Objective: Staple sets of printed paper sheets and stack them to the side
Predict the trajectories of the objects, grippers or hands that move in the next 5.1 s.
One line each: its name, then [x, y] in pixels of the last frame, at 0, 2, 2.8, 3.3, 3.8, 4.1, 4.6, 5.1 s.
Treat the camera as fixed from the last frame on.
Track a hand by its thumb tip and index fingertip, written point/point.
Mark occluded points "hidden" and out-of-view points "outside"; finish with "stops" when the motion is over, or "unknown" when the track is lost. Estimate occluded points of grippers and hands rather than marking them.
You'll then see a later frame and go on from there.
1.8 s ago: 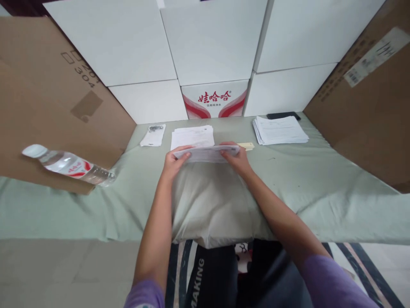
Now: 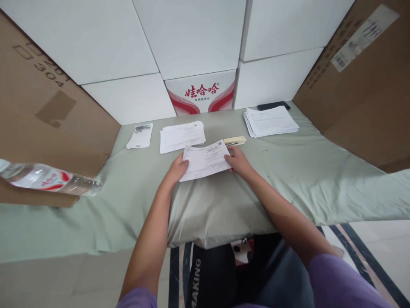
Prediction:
right hand: [222, 157]/[223, 151] [236, 125]/[234, 125] [229, 128]/[228, 129] [229, 129]/[228, 131] [227, 129]/[229, 131] [229, 132]/[229, 131] [226, 132]/[225, 131] [231, 127]/[227, 127]

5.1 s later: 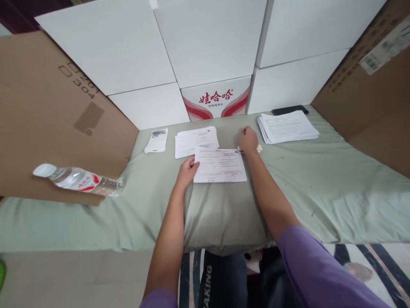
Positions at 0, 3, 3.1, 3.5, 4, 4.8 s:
set of printed paper sheets: [220, 165] hidden [288, 123] [287, 124] [290, 126] [290, 126]
left hand: [201, 163]/[200, 160] [192, 159]/[193, 157] [193, 160]/[193, 158] [190, 158]/[192, 157] [195, 162]/[196, 158] [185, 157]/[189, 153]

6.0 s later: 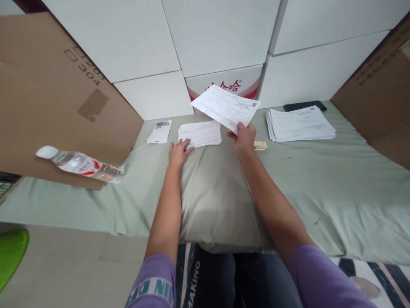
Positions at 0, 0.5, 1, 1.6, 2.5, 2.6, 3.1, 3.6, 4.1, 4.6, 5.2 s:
set of printed paper sheets: [226, 108] [227, 106] [227, 106] [228, 107] [221, 113] [220, 114] [202, 136] [199, 138] [201, 145] [203, 140] [205, 142]
left hand: [193, 147]/[191, 140] [190, 146]/[193, 143] [178, 139]/[179, 139] [187, 145]/[177, 145] [180, 146]/[178, 147] [179, 146]/[177, 146] [180, 144]/[178, 144] [182, 144]/[178, 137] [188, 143]/[186, 140] [188, 142]/[188, 140] [191, 141]/[192, 140]
right hand: [238, 123]/[238, 117] [238, 121]/[239, 116] [238, 122]/[239, 117] [238, 123]/[239, 118] [236, 125]/[235, 121] [235, 126]/[234, 121] [223, 138]/[219, 134] unknown

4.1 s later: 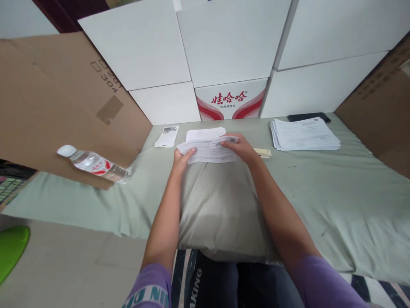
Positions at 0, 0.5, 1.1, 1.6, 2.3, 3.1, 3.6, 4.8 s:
set of printed paper sheets: [208, 151] [209, 146] [211, 148] [213, 156] [223, 163] [224, 166] [223, 167] [228, 164]
left hand: [195, 149]/[193, 146] [195, 147]/[194, 145] [198, 146]/[198, 146] [201, 152]/[201, 149] [209, 158]/[210, 156] stops
right hand: [220, 144]/[218, 142] [223, 143]/[221, 142] [223, 147]/[221, 145] [264, 122]/[261, 126] [262, 150]/[258, 150] [262, 149]/[259, 151] [262, 149]/[259, 151] [249, 144]/[249, 149]

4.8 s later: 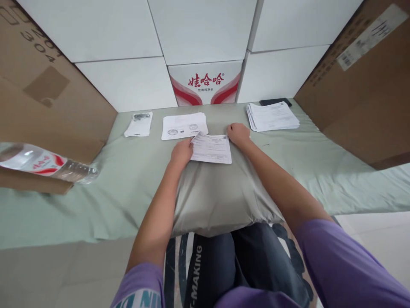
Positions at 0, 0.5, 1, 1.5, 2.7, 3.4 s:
set of printed paper sheets: [211, 148] [212, 149] [212, 149] [213, 150] [214, 150] [200, 139]
left hand: [191, 144]/[194, 142] [192, 145]/[195, 143] [193, 145]/[195, 144] [193, 145]/[195, 145] [193, 148]/[196, 147] [179, 139]/[181, 138]

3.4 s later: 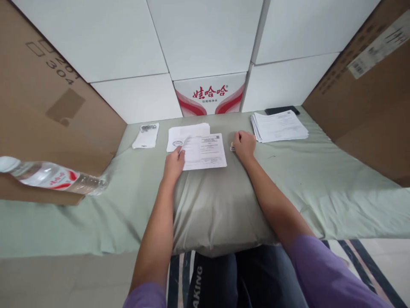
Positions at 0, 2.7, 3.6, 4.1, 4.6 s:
set of printed paper sheets: [204, 151] [284, 124] [287, 123] stops
paper sheet with round stamps: [187, 133] [187, 133] [187, 133] [191, 135] [203, 136]
left hand: [183, 151]/[185, 149] [307, 290]/[280, 274] [188, 148]/[187, 142] [182, 143]/[183, 143] [190, 144]/[190, 143]
right hand: [238, 133]/[235, 140] [292, 131]/[303, 127] [202, 155]/[202, 155] [206, 146]/[207, 149] [214, 140]/[212, 135]

